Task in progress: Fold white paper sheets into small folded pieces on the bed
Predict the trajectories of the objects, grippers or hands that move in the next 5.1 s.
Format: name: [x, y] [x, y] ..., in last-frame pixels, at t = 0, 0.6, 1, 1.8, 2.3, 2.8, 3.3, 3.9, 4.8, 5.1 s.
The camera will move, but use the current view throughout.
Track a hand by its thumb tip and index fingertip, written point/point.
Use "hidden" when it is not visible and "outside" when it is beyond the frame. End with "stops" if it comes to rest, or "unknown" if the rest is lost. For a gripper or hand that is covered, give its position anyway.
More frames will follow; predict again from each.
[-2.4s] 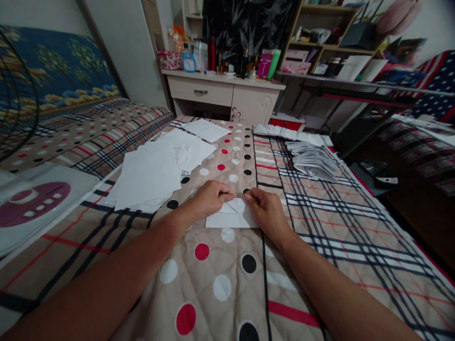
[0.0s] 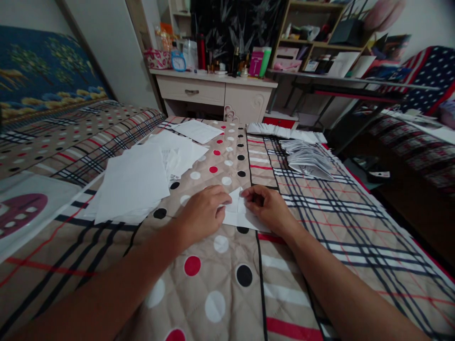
left hand: [223, 207]/[232, 205] [231, 210]/[230, 205] [228, 206]/[230, 208] [228, 200]/[222, 201] [228, 204]/[228, 204] [227, 200]/[224, 204] [227, 199]/[220, 203] [224, 204]/[217, 206] [231, 202]/[224, 195] [231, 199]/[226, 199]
right hand: [249, 204]/[242, 196] [249, 204]/[240, 196] [249, 203]/[238, 197] [247, 202]/[238, 197] [246, 202]/[237, 200] [240, 201]/[239, 199] [239, 198]/[238, 198] stops

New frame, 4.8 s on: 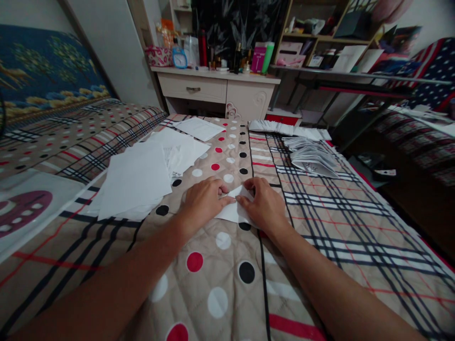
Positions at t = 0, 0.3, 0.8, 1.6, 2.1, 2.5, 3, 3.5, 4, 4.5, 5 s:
left hand: [233, 199]/[226, 193] [233, 197]/[228, 196] [227, 189]/[225, 199] [225, 195]/[235, 191] [225, 196]/[234, 191] [224, 196]/[233, 193] [223, 196]/[236, 187] [223, 195]/[236, 192] [224, 195]/[237, 198] [224, 195]/[238, 197] [229, 195]/[235, 195]
right hand: [241, 196]/[246, 186] [238, 197]/[247, 199] [244, 195]/[244, 187] [242, 202]/[238, 191] [242, 190]/[239, 194] [241, 190]/[241, 195] [238, 190]/[240, 194] [238, 190]/[240, 194] [248, 195]/[249, 195] [246, 194]/[250, 196] [243, 195]/[247, 186]

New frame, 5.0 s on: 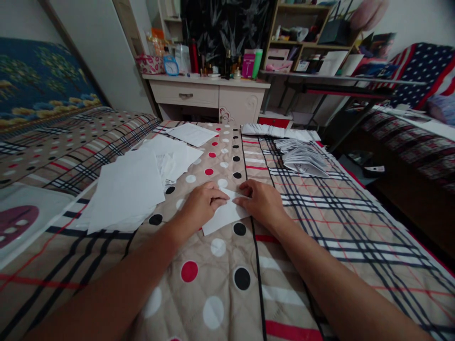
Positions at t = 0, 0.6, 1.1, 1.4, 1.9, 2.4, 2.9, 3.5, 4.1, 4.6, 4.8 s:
partly folded white paper: [227, 210] [220, 204] [224, 207] [224, 209] [221, 207] [222, 208] [225, 211] [223, 205] [221, 199] stops
left hand: [223, 200]/[230, 199] [224, 192]/[221, 189] [223, 197]/[219, 191] [223, 194]/[217, 199] [221, 187]/[206, 200] [220, 194]/[218, 196] [225, 200]/[217, 202] [219, 186]/[218, 194] [218, 193]/[214, 181] [213, 183]/[212, 182] [211, 181]/[210, 180]
right hand: [237, 199]/[241, 189] [226, 200]/[232, 204] [228, 194]/[236, 207] [229, 194]/[239, 209] [227, 193]/[243, 210] [226, 198]/[233, 207] [228, 192]/[239, 208] [230, 196]/[233, 202] [231, 197]/[236, 190] [238, 187]/[243, 190] [240, 185]/[245, 187]

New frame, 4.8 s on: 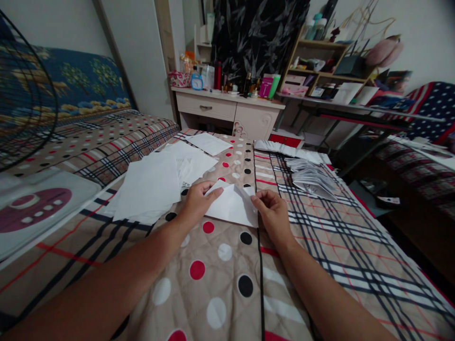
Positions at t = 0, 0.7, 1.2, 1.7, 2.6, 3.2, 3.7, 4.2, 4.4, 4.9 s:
partly folded white paper: [232, 206] [234, 205] [238, 204] [238, 205] [241, 208] [237, 212] [235, 219] stops
left hand: [225, 189]/[223, 188] [228, 193]/[226, 187] [230, 196]/[228, 185] [230, 198]/[230, 189] [237, 209]/[238, 199] [234, 208]/[235, 199] [229, 212]/[238, 205] [232, 216]/[238, 209] [232, 215]/[234, 204] [232, 214]/[235, 198]
right hand: [251, 196]/[255, 200] [252, 196]/[258, 184] [252, 198]/[255, 188] [251, 201]/[255, 193] [251, 198]/[251, 194] [250, 202]/[248, 197] [248, 214]/[241, 217] [243, 214]/[241, 209] [243, 216]/[242, 201] [244, 210]/[249, 210]

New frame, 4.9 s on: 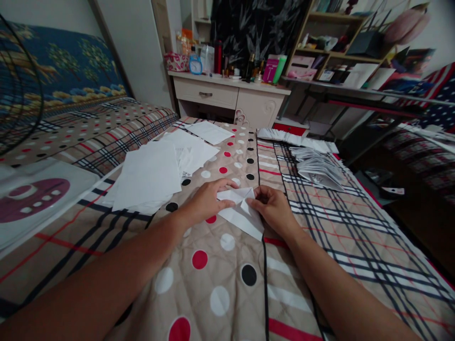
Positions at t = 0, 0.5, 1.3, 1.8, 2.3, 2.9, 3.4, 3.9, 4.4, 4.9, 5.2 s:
left hand: [234, 204]/[237, 188] [235, 197]/[232, 183] [243, 206]/[245, 207] [242, 217]/[243, 216] [249, 223]/[241, 223] [239, 199]/[234, 195] [230, 200]/[236, 203] [236, 206]/[234, 196] [232, 197]/[232, 200] [235, 195]/[231, 199] [235, 199]/[231, 201]
right hand: [247, 200]/[252, 200] [240, 203]/[244, 206] [245, 201]/[251, 213] [250, 196]/[255, 198] [253, 193]/[256, 197] [245, 198]/[245, 194] [253, 207]/[241, 207] [244, 207]/[242, 199] [247, 201]/[246, 204] [248, 196]/[250, 202] [242, 202]/[244, 205]

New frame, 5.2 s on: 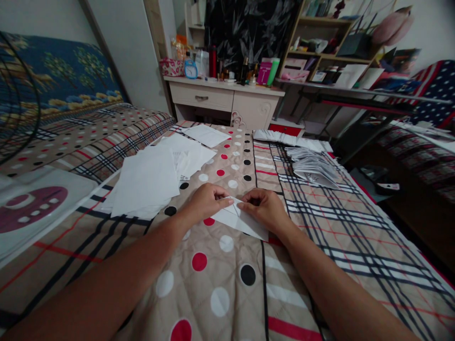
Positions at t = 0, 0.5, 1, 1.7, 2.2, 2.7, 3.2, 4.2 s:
left hand: [233, 201]/[229, 203] [226, 200]/[231, 198] [229, 208]/[234, 191] [235, 203]/[235, 194] [234, 202]/[234, 205] [234, 207]/[235, 212] [234, 200]/[233, 197] [231, 193]/[230, 197]
right hand: [240, 203]/[242, 206] [243, 205]/[244, 209] [244, 200]/[246, 203] [242, 201]/[243, 205] [241, 202]/[243, 204] [245, 204]/[242, 204] [243, 203]/[242, 204] [250, 196]/[250, 194]

